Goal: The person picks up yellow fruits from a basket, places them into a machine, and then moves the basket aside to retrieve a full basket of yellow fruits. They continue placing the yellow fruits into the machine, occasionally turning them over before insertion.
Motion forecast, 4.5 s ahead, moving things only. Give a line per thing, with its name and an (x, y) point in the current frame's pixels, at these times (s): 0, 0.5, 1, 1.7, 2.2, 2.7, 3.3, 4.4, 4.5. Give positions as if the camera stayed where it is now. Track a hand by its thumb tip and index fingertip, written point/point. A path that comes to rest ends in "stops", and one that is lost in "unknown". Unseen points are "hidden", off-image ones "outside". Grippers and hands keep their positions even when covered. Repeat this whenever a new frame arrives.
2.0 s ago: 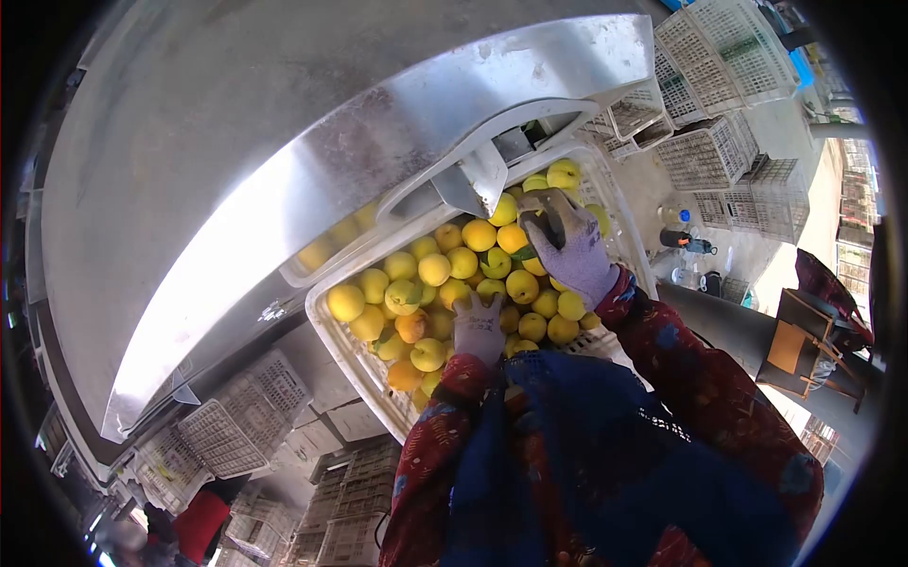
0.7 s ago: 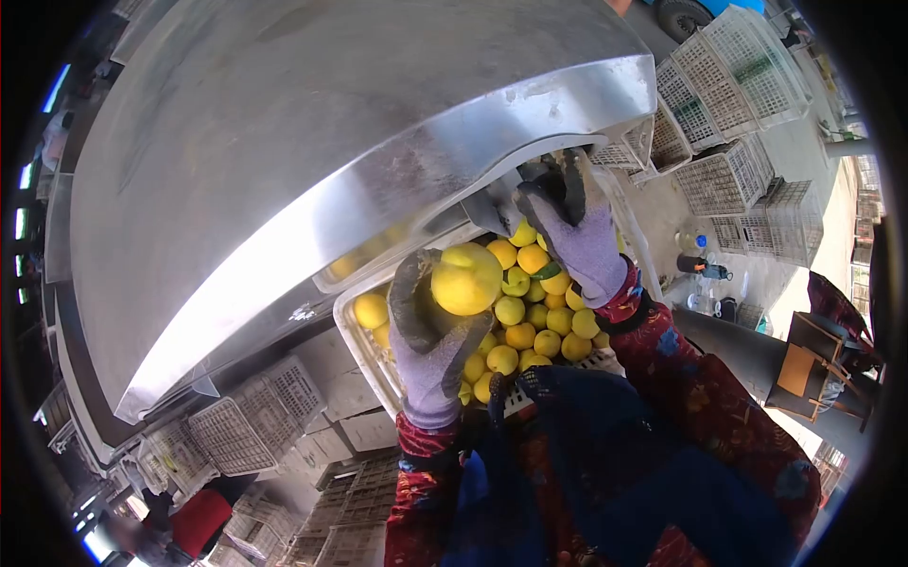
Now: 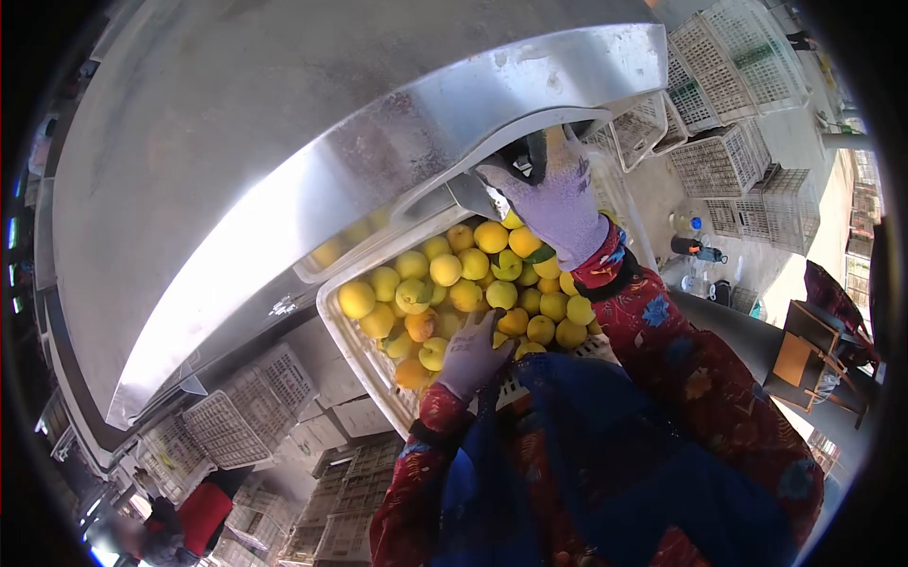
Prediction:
yellow-green fruit: (506, 265) (507, 275) (507, 289) hidden hidden hidden hidden hidden hidden
yellow fruit: hidden hidden (452, 308) (451, 279) (486, 196) hidden hidden hidden hidden
yellow fruit: (491, 237) (491, 237) (491, 237) (491, 237) (491, 237) (491, 237) (491, 263) hidden hidden
yellow fruit: (445, 269) (445, 269) hidden hidden hidden hidden (441, 293) (490, 198) (482, 171)
left hand: (510, 346)/(501, 308) (498, 358)/(482, 317) (476, 340)/(433, 279) (488, 312)/(420, 245) (489, 246)/(456, 198) (452, 277)/(437, 252) (461, 309)/(430, 271) (445, 275)/(410, 236) (398, 293)/(369, 268)
right hand: (482, 162)/(513, 114) (503, 276)/(491, 261) (517, 329)/(520, 243) (497, 304)/(496, 220) (488, 236)/(512, 163) (533, 220)/(549, 188) (495, 297)/(500, 229) (484, 230)/(512, 164) (471, 192)/(499, 134)

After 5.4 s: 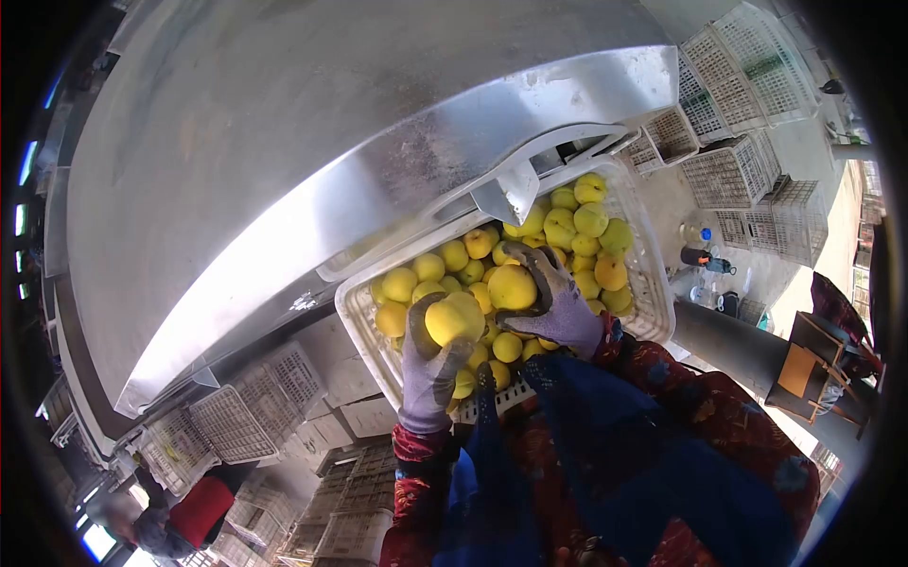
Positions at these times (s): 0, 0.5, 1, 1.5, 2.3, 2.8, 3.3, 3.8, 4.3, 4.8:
yellow fruit: (512, 288) (523, 198) hidden hidden hidden hidden hidden hidden hidden hidden
yellow fruit: (454, 320) (461, 300) (508, 247) hidden hidden hidden hidden hidden hidden hidden
yellow fruit: (543, 242) (543, 242) (543, 242) (543, 242) (534, 289) (547, 301) hidden hidden hidden hidden
yellow fruit: hidden hidden hidden hidden hidden (476, 297) (466, 268) (505, 194) hidden hidden
yellow fruit: hidden hidden hidden hidden hidden (501, 356) (479, 335) (486, 305) (475, 281) (504, 180)
left hand: (470, 337)/(443, 298) (486, 335)/(437, 267) (488, 264)/(486, 227) (415, 297)/(378, 279) (413, 301)/(388, 277) (493, 332)/(454, 279) (452, 295)/(449, 257) (437, 247)/(486, 249) (444, 289)/(462, 240) (433, 275)/(455, 260)
right hand: (504, 320)/(510, 249) (518, 230)/(548, 168) (507, 282)/(535, 210) (486, 168)/(523, 119) (545, 318)/(532, 258) (534, 342)/(538, 250) (485, 179)/(520, 132) (500, 222)/(529, 165) (531, 252)/(541, 186) (486, 205)/(528, 156)

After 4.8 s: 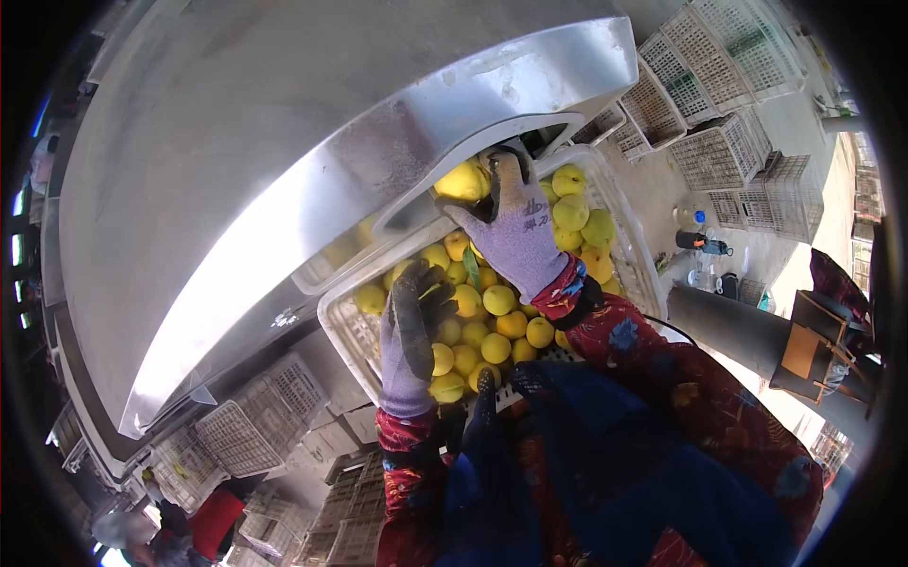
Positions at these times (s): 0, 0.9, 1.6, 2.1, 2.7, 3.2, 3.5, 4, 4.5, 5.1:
orange-yellow fruit: hidden hidden (445, 353) (449, 349) (438, 304) (463, 248) hidden hidden hidden hidden
yellow fruit: hidden hidden hidden hidden hidden hidden (458, 297) (459, 297) (462, 296) (466, 172)
yellow fruit: hidden (404, 276) (404, 276) (404, 276) (404, 276) (404, 276) (404, 276) (413, 302) (424, 334) (426, 302)
left hand: (399, 286)/(424, 267) (446, 317)/(442, 287) (425, 334)/(392, 284) (430, 324)/(395, 259) (388, 282)/(419, 252) (456, 270)/(453, 238) (389, 296)/(390, 282) (424, 278)/(389, 274) (427, 362)/(417, 312) (454, 345)/(392, 278)
right hand: (447, 210)/(486, 155) (512, 315)/(493, 272) (495, 336)/(497, 240) (454, 185)/(484, 133) (446, 190)/(475, 136) (465, 281)/(487, 208) (444, 173)/(466, 131) (473, 315)/(458, 290) (470, 322)/(465, 272) (448, 189)/(481, 131)

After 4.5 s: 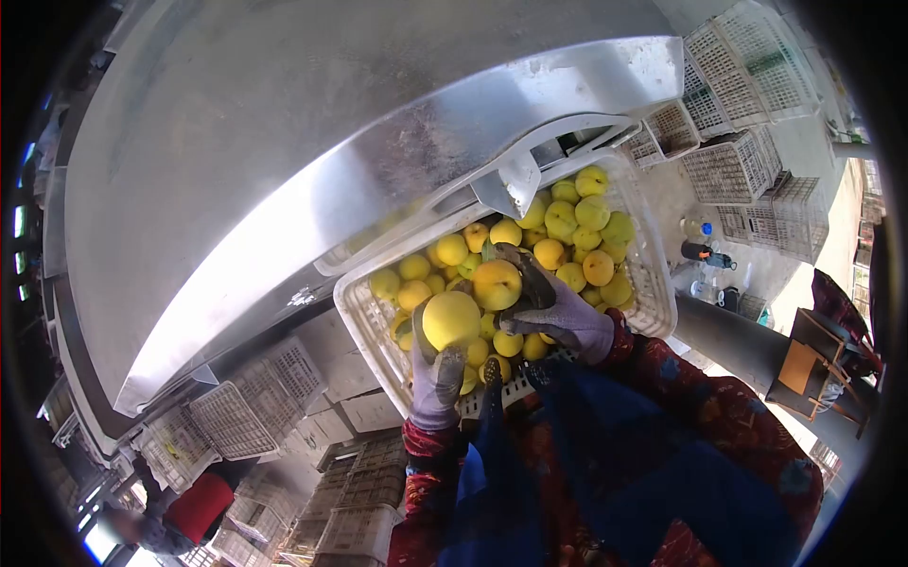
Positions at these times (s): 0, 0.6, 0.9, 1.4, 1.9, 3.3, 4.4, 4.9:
yellow fruit: (497, 283) (510, 161) hidden hidden hidden hidden hidden hidden
yellow fruit: (451, 320) (461, 287) (483, 270) (511, 183) hidden hidden hidden hidden
left hand: (458, 348)/(445, 298) (491, 331)/(430, 260) (506, 309)/(443, 232) (482, 268)/(439, 220) (428, 313)/(406, 289) (484, 290)/(450, 240) (486, 277)/(480, 245) (445, 303)/(471, 274)
right hand: (503, 310)/(496, 261) (487, 177)/(525, 123) (529, 262)/(543, 182) (497, 214)/(529, 149) (525, 254)/(531, 226) (514, 238)/(551, 169) (529, 297)/(533, 260) (540, 309)/(536, 260)

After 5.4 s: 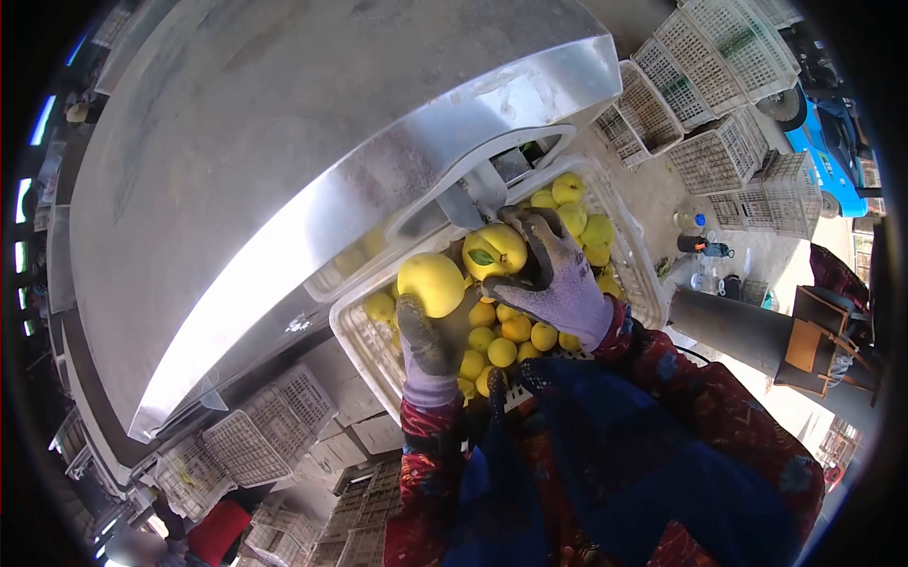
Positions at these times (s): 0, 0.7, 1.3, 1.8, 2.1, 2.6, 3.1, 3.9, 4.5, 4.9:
yellow fruit: (430, 285) (440, 258) hidden hidden hidden hidden hidden hidden hidden hidden
orange-yellow fruit: hidden hidden hidden hidden (514, 285) (496, 274) hidden hidden hidden hidden
yellow fruit: hidden hidden hidden hidden (449, 277) (439, 294) (437, 275) hidden hidden hidden
yellow fruit: hidden hidden (486, 247) (486, 247) (486, 247) (486, 247) (486, 247) (486, 247) (484, 267) (509, 299)
left hand: (394, 300)/(433, 249) (428, 292)/(421, 248) (429, 291)/(433, 274) (462, 271)/(427, 258) (458, 278)/(438, 272) (426, 320)/(441, 266) (458, 304)/(409, 250) (464, 323)/(442, 302) (462, 331)/(435, 310) (453, 356)/(454, 293)
right hand: (490, 290)/(509, 211) (491, 230)/(501, 174) (445, 188)/(477, 135) (505, 284)/(513, 255) (522, 301)/(512, 262) (498, 305)/(516, 238) (480, 222)/(493, 165) (474, 184)/(498, 148) (495, 284)/(482, 246) (523, 333)/(510, 264)

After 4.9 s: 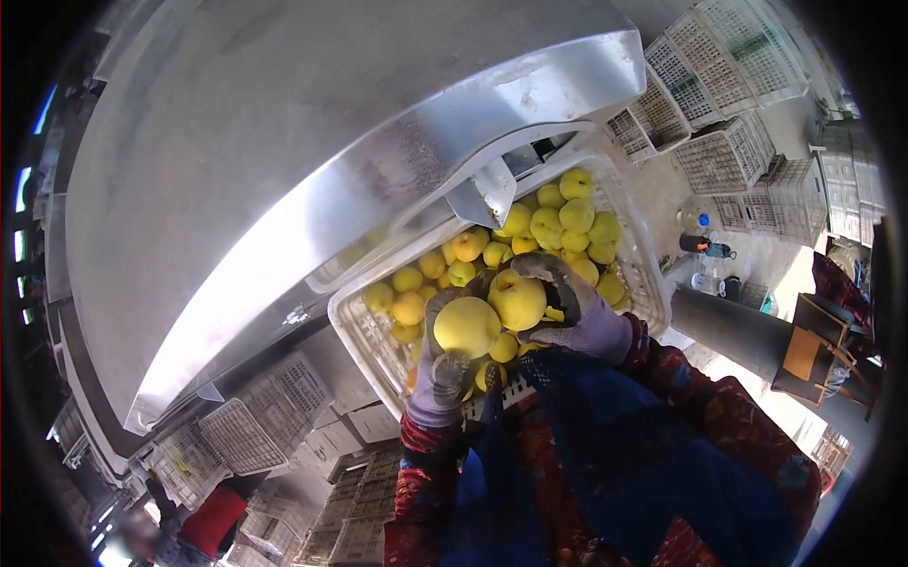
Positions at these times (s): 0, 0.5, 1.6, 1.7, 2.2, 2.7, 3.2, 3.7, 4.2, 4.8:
yellow fruit: (516, 299) (514, 280) hidden hidden hidden hidden hidden hidden hidden hidden
yellow fruit: (467, 327) (464, 325) (483, 200) (482, 184) hidden hidden hidden hidden hidden hidden
yellow-green fruit: hidden hidden hidden hidden hidden (535, 253) (525, 299) (472, 168) hidden hidden
yellow fruit: hidden hidden hidden hidden hidden hidden (460, 302) (447, 293) (485, 224) hidden
left hand: (457, 359)/(459, 291) (474, 360)/(446, 281) (423, 267)/(471, 262) (419, 285)/(459, 279) (484, 359)/(462, 336) (479, 357)/(456, 326) (439, 327)/(472, 286) (436, 320)/(431, 262) (454, 272)/(466, 239) (512, 344)/(494, 315)
right hand: (528, 335)/(518, 263) (520, 322)/(530, 232) (475, 235)/(506, 169) (465, 211)/(497, 153) (515, 192)/(532, 156) (541, 270)/(537, 227) (546, 343)/(542, 259) (462, 202)/(497, 141) (480, 261)/(506, 194) (503, 239)/(514, 211)

